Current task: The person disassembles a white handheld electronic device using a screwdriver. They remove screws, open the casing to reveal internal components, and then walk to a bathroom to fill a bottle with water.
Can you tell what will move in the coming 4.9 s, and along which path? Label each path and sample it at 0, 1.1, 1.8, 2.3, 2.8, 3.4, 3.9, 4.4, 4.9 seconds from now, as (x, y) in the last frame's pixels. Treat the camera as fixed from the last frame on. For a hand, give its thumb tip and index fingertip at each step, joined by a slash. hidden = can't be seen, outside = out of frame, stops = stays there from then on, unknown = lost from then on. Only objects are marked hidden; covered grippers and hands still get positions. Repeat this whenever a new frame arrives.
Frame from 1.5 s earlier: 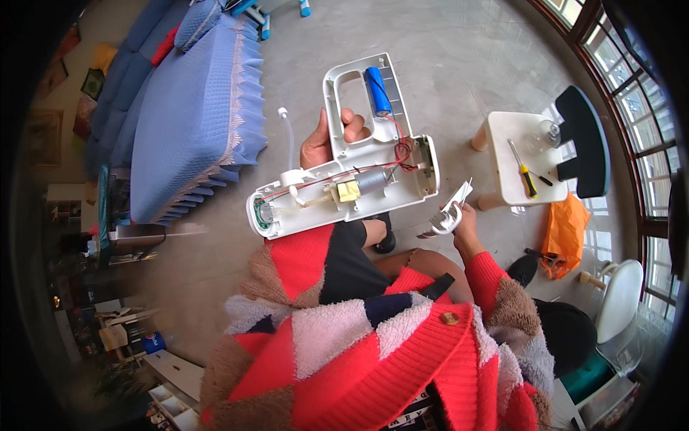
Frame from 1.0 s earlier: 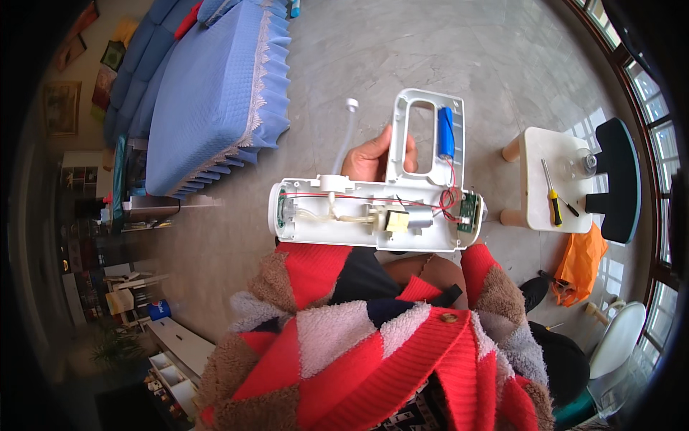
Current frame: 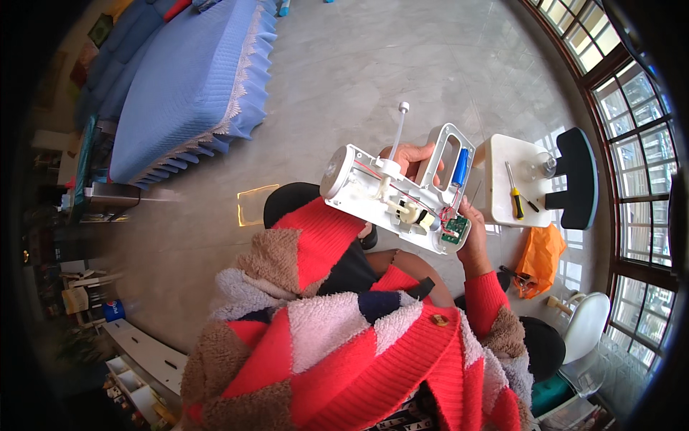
white sprayer body with exposed motor and battery: (407, 196) (437, 197) (422, 187) (412, 176) (425, 188) stops
thin clear-handled screwdriver: (474, 197) (488, 246) (509, 271) (508, 262) (436, 265) (416, 266) (418, 271) (411, 284) (416, 279)
left hand: (429, 142)/(438, 165) (408, 169)/(446, 171) (383, 154)/(440, 169) (374, 145)/(428, 161) (389, 154)/(441, 174) (394, 163)/(442, 186) (391, 163)/(442, 187) stops
right hand: (466, 195)/(449, 205) (472, 248)/(462, 234) (490, 261)/(469, 256) (494, 257)/(493, 242) (429, 249)/(447, 239) (419, 250)/(440, 252) (419, 253)/(440, 253) (421, 262)/(438, 254) (422, 260)/(441, 249)

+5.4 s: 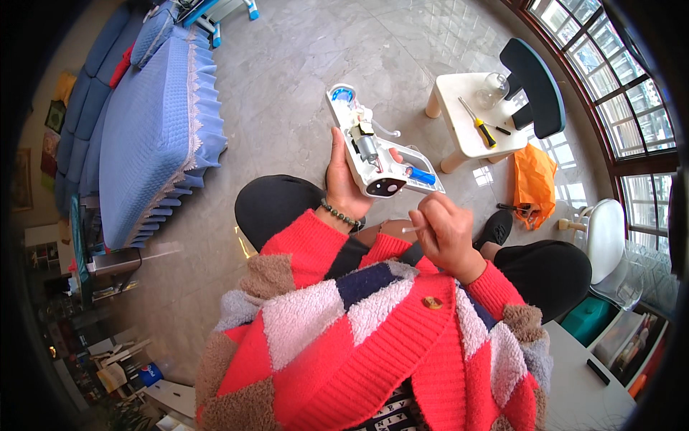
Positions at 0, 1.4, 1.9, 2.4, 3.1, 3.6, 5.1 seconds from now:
white sprayer body with exposed motor and battery: (369, 145) (415, 148) (421, 152) (426, 154) (416, 149) (417, 151) (406, 139)
thin clear-handled screwdriver: (415, 228) (471, 139) (466, 134) (465, 132) (463, 137) (444, 147) hidden
left hand: (330, 130)/(377, 127) (399, 143)/(417, 148) (417, 148)/(420, 153) (423, 158)/(424, 150) (397, 129)/(422, 148) (401, 133)/(422, 148) (380, 113)/(420, 130)
right hand: (413, 214)/(425, 217) (452, 140)/(446, 146) (445, 138)/(441, 143) (440, 138)/(440, 145) (442, 145)/(440, 150) (426, 157)/(431, 158) (441, 164)/(434, 134)

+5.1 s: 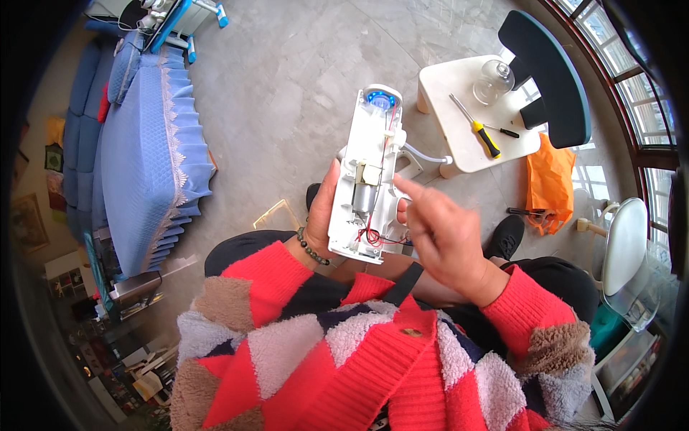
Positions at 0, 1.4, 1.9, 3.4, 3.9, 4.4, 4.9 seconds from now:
thin clear-handled screwdriver: hidden (374, 285) (375, 292) (380, 272) stops
left hand: (330, 156)/(391, 162) (318, 159)/(391, 167) (303, 147)/(381, 157) (331, 164)/(389, 174) (333, 167)/(388, 175) (339, 170)/(388, 178) (340, 182)/(384, 172)
right hand: (413, 218)/(399, 183) (395, 256)/(380, 211) (400, 264)/(383, 224) (405, 249)/(388, 199) (403, 248)/(385, 200) (405, 248)/(390, 197) (408, 250)/(388, 205)

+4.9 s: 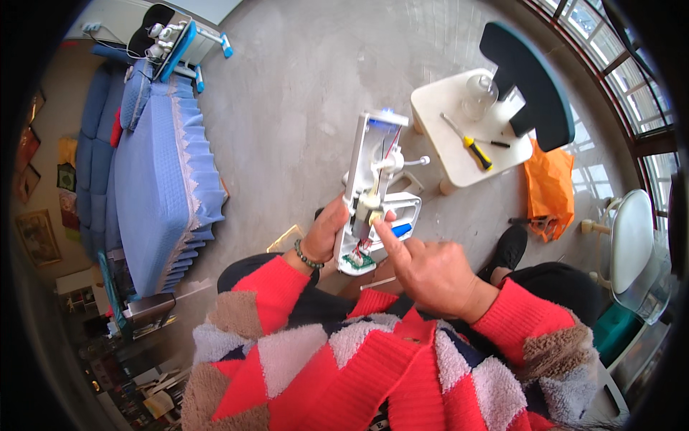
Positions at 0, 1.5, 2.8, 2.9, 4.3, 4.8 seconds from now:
white sprayer body with exposed motor and battery: (372, 203) (382, 214) (383, 216) (382, 213) (363, 214) (340, 207)
thin clear-handled screwdriver: (380, 282) (442, 167) (434, 147) (440, 149) (464, 169) (441, 160)
left hand: (337, 203)/(380, 192) (360, 205)/(389, 209) (360, 200)/(392, 212) (355, 199)/(390, 209) (319, 222)/(385, 207) (292, 188)/(365, 198)
right hand: (404, 262)/(381, 221) (413, 178)/(410, 180) (409, 165)/(407, 171) (413, 163)/(410, 171) (431, 168)/(418, 183) (421, 172)/(405, 203)

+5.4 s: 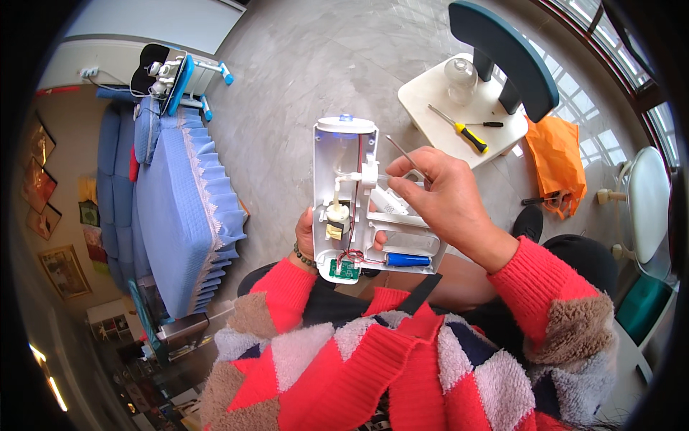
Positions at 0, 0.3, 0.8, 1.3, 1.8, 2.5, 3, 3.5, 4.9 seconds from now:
white sprayer body with exposed motor and battery: (351, 213) (357, 213) (365, 216) (366, 219) (363, 212) (363, 214) (363, 218) (307, 180) (307, 179)
thin clear-handled screwdriver: (407, 157) (412, 165) (435, 174) (438, 176) (435, 171) (435, 170) (433, 182) (455, 127) (445, 139)
left hand: (300, 205)/(373, 202) (310, 209)/(381, 207) (323, 220)/(385, 206) (323, 226)/(384, 202) (322, 215)/(383, 203) (328, 209)/(383, 201) (323, 228)/(380, 202) (269, 176)/(319, 165) (264, 173)/(322, 161)
right hand: (397, 181)/(396, 173) (397, 191)/(399, 183) (402, 195)/(403, 187) (403, 198)/(405, 192) (406, 191)/(408, 185) (409, 190)/(412, 184) (404, 195)/(405, 187) (461, 140)/(465, 147) (463, 97)/(486, 70)

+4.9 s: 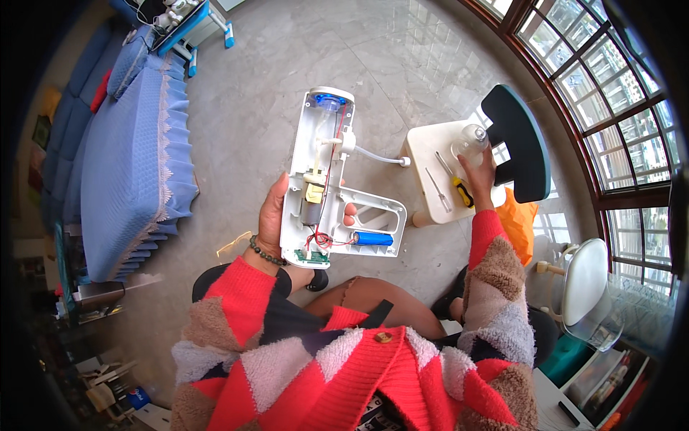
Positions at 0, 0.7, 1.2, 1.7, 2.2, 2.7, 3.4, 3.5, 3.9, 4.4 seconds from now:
white sprayer body with exposed motor and battery: (323, 192) (311, 176) (288, 137) (283, 141) (313, 174) (188, 196) (35, 297) hidden hidden hidden
clear plastic bottle: (469, 144) (487, 135) (488, 218) (446, 167) (421, 153) (464, 214) hidden hidden hidden hidden
left hand: (279, 169)/(342, 178) (269, 157)/(326, 156) (239, 120)/(298, 109) (247, 122)/(297, 125) (274, 163)/(322, 167) (138, 213)/(214, 188) unknown
right hand: (458, 156)/(487, 141) (472, 138)/(492, 131) (511, 205)/(484, 186) (449, 250)/(463, 209) (420, 245)/(439, 205) (471, 284)/(492, 230) (107, 58)/(129, 9) (79, 94)/(92, 51) (59, 166)/(57, 148) (48, 263)/(46, 257)

